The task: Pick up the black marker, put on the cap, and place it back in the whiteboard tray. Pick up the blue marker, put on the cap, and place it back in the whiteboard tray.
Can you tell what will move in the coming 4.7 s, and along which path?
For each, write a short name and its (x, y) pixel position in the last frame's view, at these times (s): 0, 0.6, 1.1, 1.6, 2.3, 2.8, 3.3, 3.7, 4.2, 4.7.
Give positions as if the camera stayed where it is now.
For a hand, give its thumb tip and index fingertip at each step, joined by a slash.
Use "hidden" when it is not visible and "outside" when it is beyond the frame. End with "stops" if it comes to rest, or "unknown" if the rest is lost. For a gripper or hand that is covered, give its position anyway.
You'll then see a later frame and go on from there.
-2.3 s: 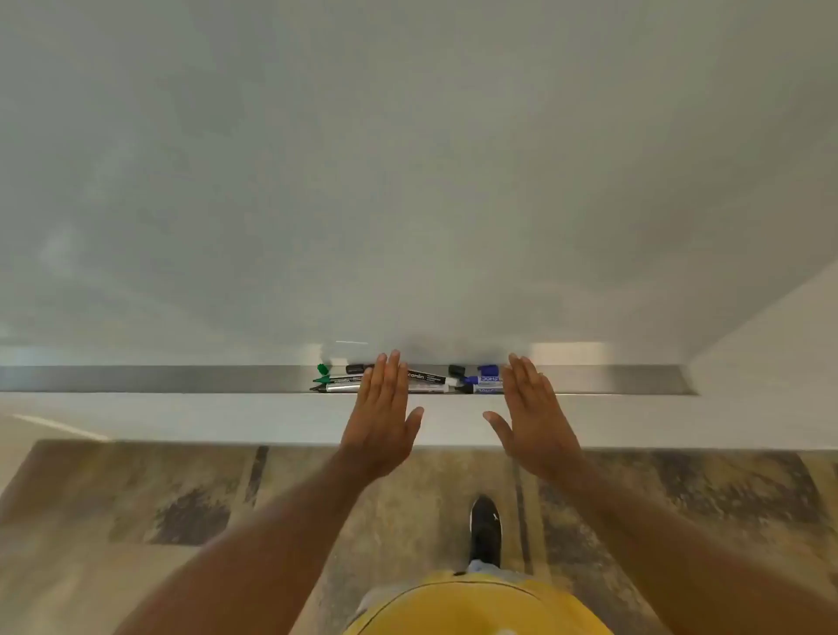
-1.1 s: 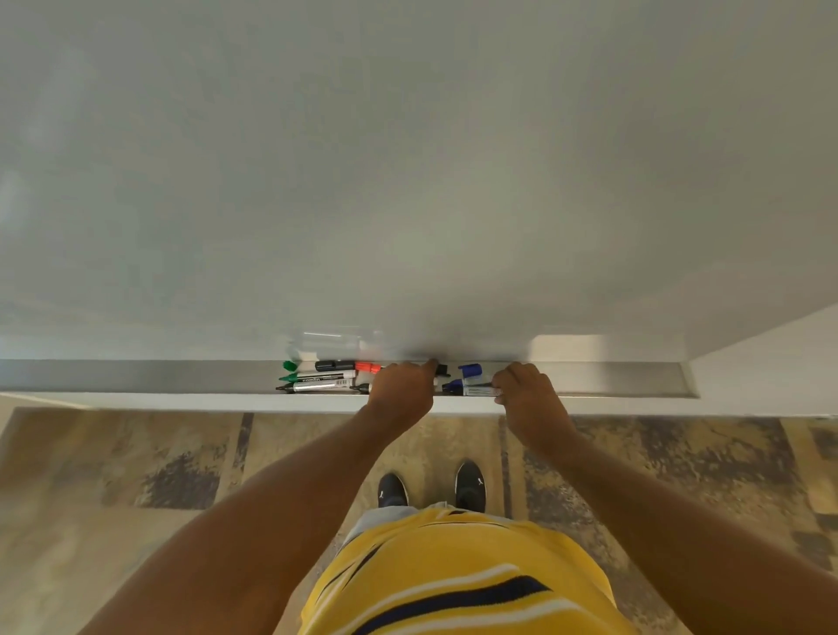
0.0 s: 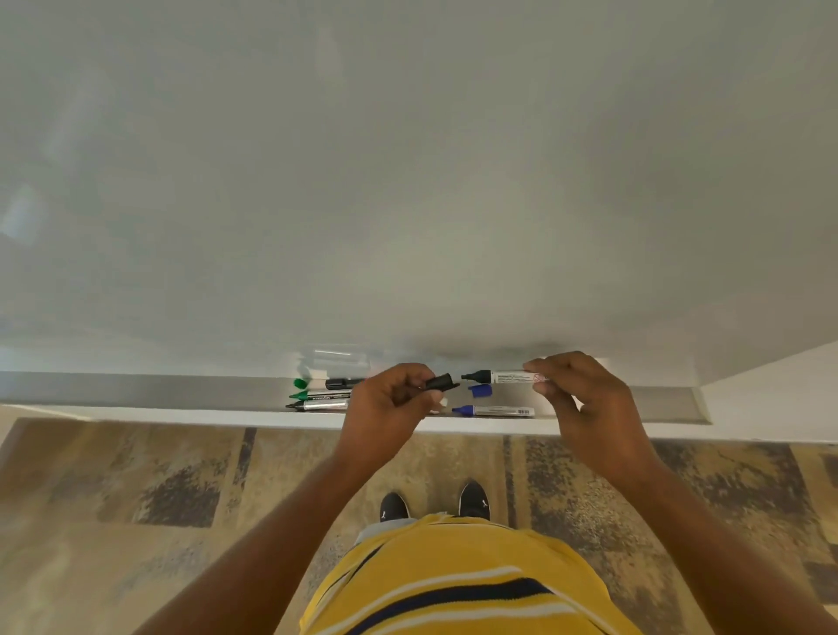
black marker: (505, 377) (485, 373) (482, 375) (490, 391) (490, 401) (502, 410) stops
black marker cap: (440, 382) (439, 376) (442, 379) (460, 389) (461, 398) (466, 409) stops
blue marker: (495, 411) (495, 411) (495, 411) (495, 411) (495, 411) (490, 413) (544, 419) (553, 422) (536, 392) (509, 378)
blue marker cap: (481, 390) (481, 390) (481, 390) (481, 390) (481, 390) (481, 390) (485, 387) (489, 391) (460, 386) (445, 364)
left hand: (437, 394)/(435, 378) (427, 385)/(431, 367) (422, 382)/(433, 370) (435, 390)/(438, 382) (429, 401)/(433, 391) (436, 394)/(444, 383) (464, 399)/(464, 398) (476, 397)/(473, 397) (451, 389)/(462, 370) (438, 373)/(438, 357)
right hand: (544, 386)/(529, 364) (526, 380)/(508, 357) (520, 379)/(504, 357) (529, 399)/(513, 385) (520, 417)/(511, 403) (517, 426)/(507, 411) (567, 435)/(563, 425) (575, 441)/(569, 430) (541, 409)/(536, 394) (541, 393)/(529, 368)

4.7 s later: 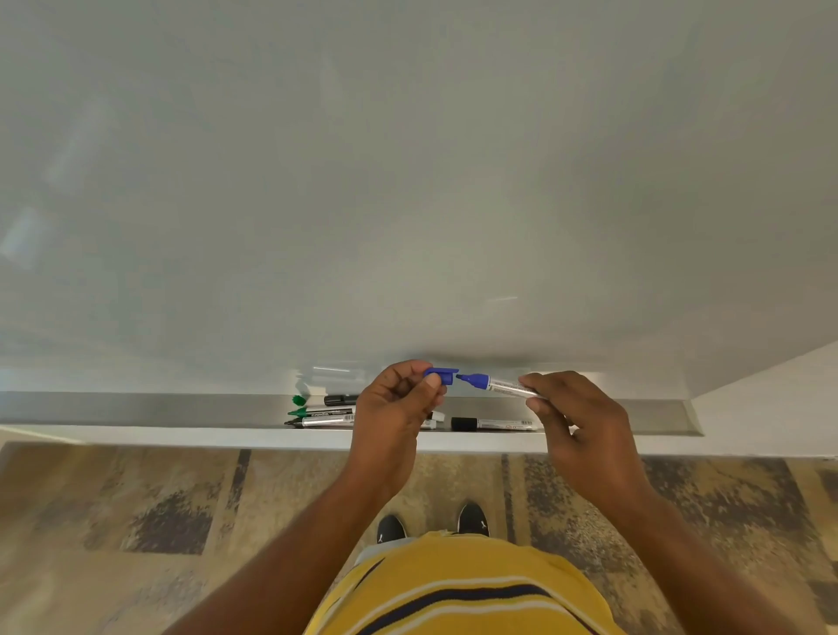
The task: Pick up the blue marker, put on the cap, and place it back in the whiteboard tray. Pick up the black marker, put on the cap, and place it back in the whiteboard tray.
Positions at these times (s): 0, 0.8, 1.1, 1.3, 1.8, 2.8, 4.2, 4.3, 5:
blue marker: (504, 388) (489, 390) (495, 393) (498, 408) (495, 413) (506, 413) stops
blue marker cap: (443, 376) (449, 387) (459, 391) (469, 407) (466, 413) (455, 412) stops
black marker: (383, 423) (383, 423) (383, 423) (383, 423) (383, 423) (382, 427) (418, 422) (420, 421) (442, 426)
left hand: (436, 384)/(437, 369) (433, 386)/(438, 380) (443, 389)/(449, 384) (454, 402)/(459, 397) (444, 421)/(456, 419) (352, 404)/(361, 406) (361, 405)/(349, 415) (365, 407)/(354, 414) (361, 416)/(366, 414)
right hand: (535, 404)/(524, 379) (523, 401)/(505, 377) (519, 401)/(505, 383) (523, 420)/(512, 404) (521, 431)/(507, 412) (407, 426)/(396, 413) (446, 441)/(431, 420) (446, 440)/(432, 420) (467, 443)/(452, 420)

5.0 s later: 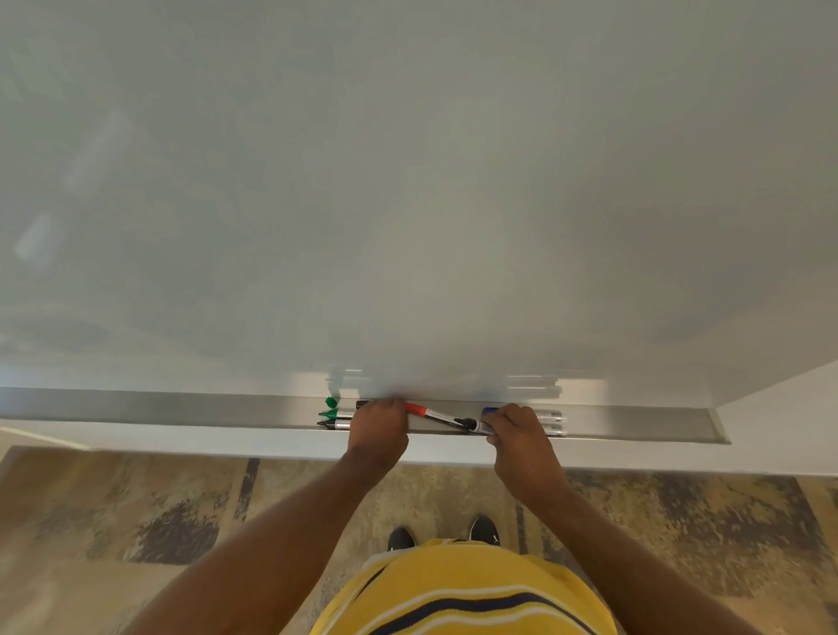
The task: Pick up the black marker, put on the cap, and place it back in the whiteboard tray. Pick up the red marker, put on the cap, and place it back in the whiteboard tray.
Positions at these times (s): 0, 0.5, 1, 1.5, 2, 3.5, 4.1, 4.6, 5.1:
black marker: (482, 427) (489, 421) (468, 402) (469, 396) (459, 393) (446, 428) stops
black marker cap: (400, 402) (406, 400) (414, 393) (432, 392) (426, 391) (411, 426) stops
red marker: (441, 418) (441, 418) (441, 418) (441, 418) (441, 418) (442, 413) (453, 402) (456, 405) (464, 406)
left hand: (394, 419)/(399, 416) (410, 401)/(412, 398) (397, 392)/(408, 382) (411, 393)/(417, 384) (407, 388)/(413, 387) (401, 427)/(407, 418) (370, 422)/(382, 415) (373, 415)/(386, 403) (398, 418)/(404, 416)
right hand: (502, 446)/(487, 423) (497, 437)/(488, 417) (482, 414)/(470, 388) (479, 405)/(471, 379) (470, 401)/(460, 379) (474, 418)/(457, 409) (475, 415)/(466, 399) (476, 422)/(469, 406) (484, 423)/(475, 407)

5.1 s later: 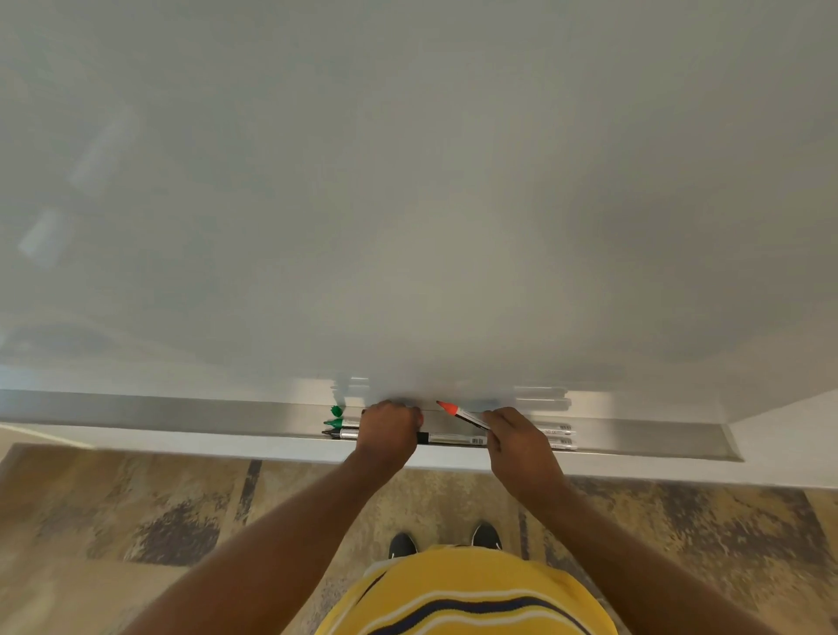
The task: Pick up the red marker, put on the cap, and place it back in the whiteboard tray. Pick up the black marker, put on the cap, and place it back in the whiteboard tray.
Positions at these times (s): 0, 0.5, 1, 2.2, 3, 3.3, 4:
red marker: (473, 418) (483, 417) (489, 400) (467, 398) (454, 429) stops
red marker cap: hidden (428, 410) (418, 388) (434, 396) (425, 424) (423, 425) (419, 428)
left hand: (405, 429)/(410, 427) (431, 411)/(434, 412) (409, 395)/(413, 380) (416, 395)/(428, 388) (409, 429)/(420, 430) (418, 432)/(430, 426) (408, 433)/(416, 432)
right hand: (493, 436)/(484, 419) (501, 437)/(491, 414) (515, 420)/(501, 390) (501, 411)/(482, 388) (550, 455)/(531, 428) (541, 453)/(524, 427) (501, 442)/(492, 423)

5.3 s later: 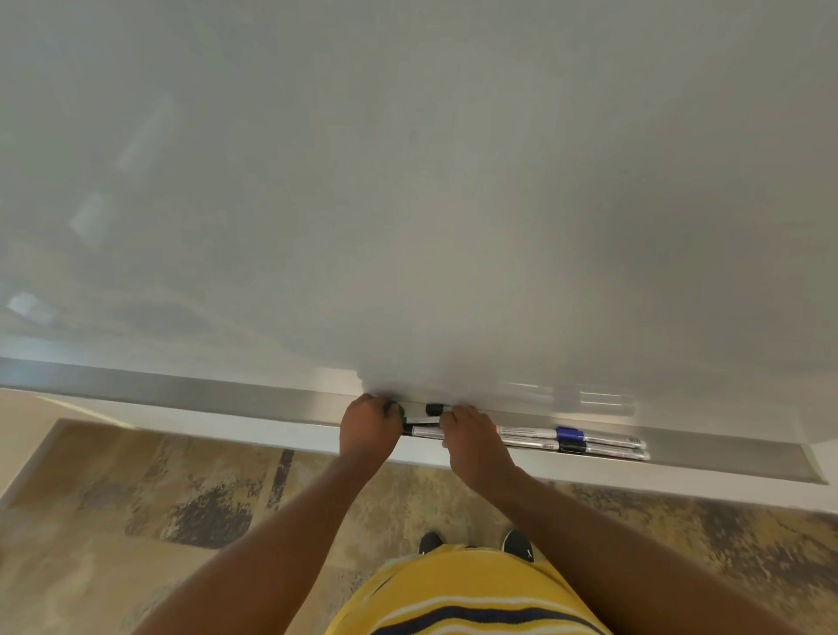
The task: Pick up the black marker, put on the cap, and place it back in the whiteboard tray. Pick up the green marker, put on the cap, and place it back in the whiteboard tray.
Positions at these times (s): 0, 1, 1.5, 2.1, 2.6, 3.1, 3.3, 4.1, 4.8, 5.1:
black marker: (429, 431) (544, 428) (552, 408) (542, 414) (522, 401) (467, 408) (457, 410) (442, 421) stops
black marker cap: (435, 408) (439, 409) (460, 399) (482, 408) (473, 398) (430, 399) (425, 404) (403, 417) stops
green marker: (459, 431) (459, 431) (459, 431) (459, 431) (459, 431) (459, 431) (459, 431) (426, 428) (426, 421) (458, 410)
left hand: (389, 408)/(392, 425) (435, 417)/(433, 425) (454, 400)/(464, 393) (465, 409)/(475, 393) (453, 397)/(463, 385) (395, 409)/(410, 392) (366, 422)/(379, 400) (366, 410)/(370, 408) (365, 412)/(377, 405) (383, 409)/(392, 401)
right hand: (455, 440)/(448, 427) (553, 450)/(552, 443) (558, 420)/(550, 403) (550, 416)/(538, 402) (537, 403)/(525, 387) (490, 422)/(478, 403) (482, 430)/(471, 411) (469, 440)/(449, 422) (454, 435)/(441, 420) (486, 419)/(472, 399)

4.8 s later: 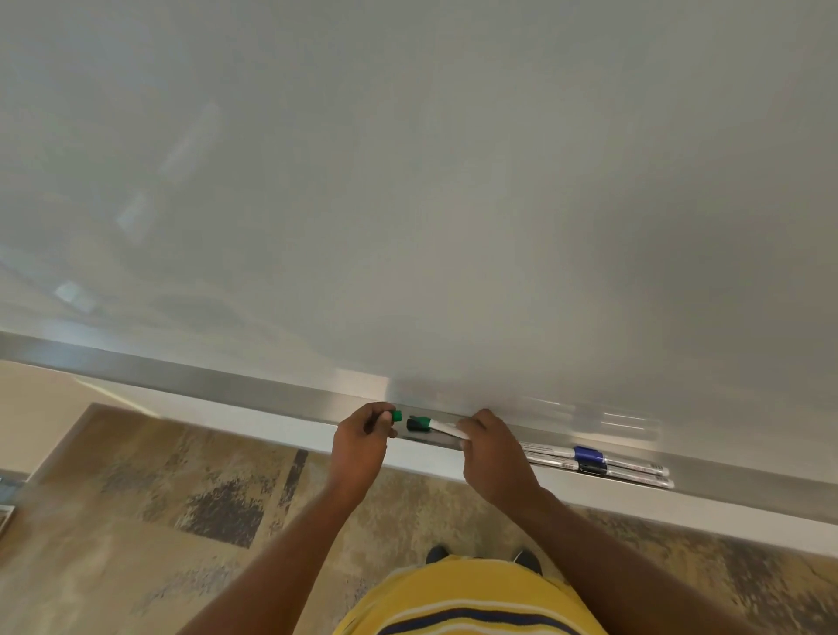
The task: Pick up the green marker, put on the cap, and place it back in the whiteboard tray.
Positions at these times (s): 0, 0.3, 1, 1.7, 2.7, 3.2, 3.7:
black marker: (636, 478) (636, 478) (636, 478) (636, 478) (636, 478) (636, 478) (609, 472)
blue marker: (631, 465) (631, 465) (631, 465) (631, 465) (631, 465) (631, 465) (606, 460)
black marker: (459, 430) (459, 430) (459, 430) (459, 430) (459, 430) (476, 437) (479, 438)
green marker: (445, 428) (480, 419) (490, 427) (474, 432) (474, 443) (481, 446) (488, 449)
green marker cap: (394, 416) (416, 411) (449, 415) (436, 417) hidden hidden hidden
left hand: (384, 416)/(395, 410) (402, 414)/(411, 407) (427, 415)/(439, 402) (422, 414)/(434, 406) (436, 437)/(450, 430) (439, 438)/(459, 429) (443, 440)/(460, 434)
right hand: (470, 446)/(458, 430) (504, 432)/(491, 410) (515, 429)/(496, 406) (493, 436)/(474, 413) (546, 467)/(530, 441) (585, 462)/(562, 445) (635, 489)/(611, 462)

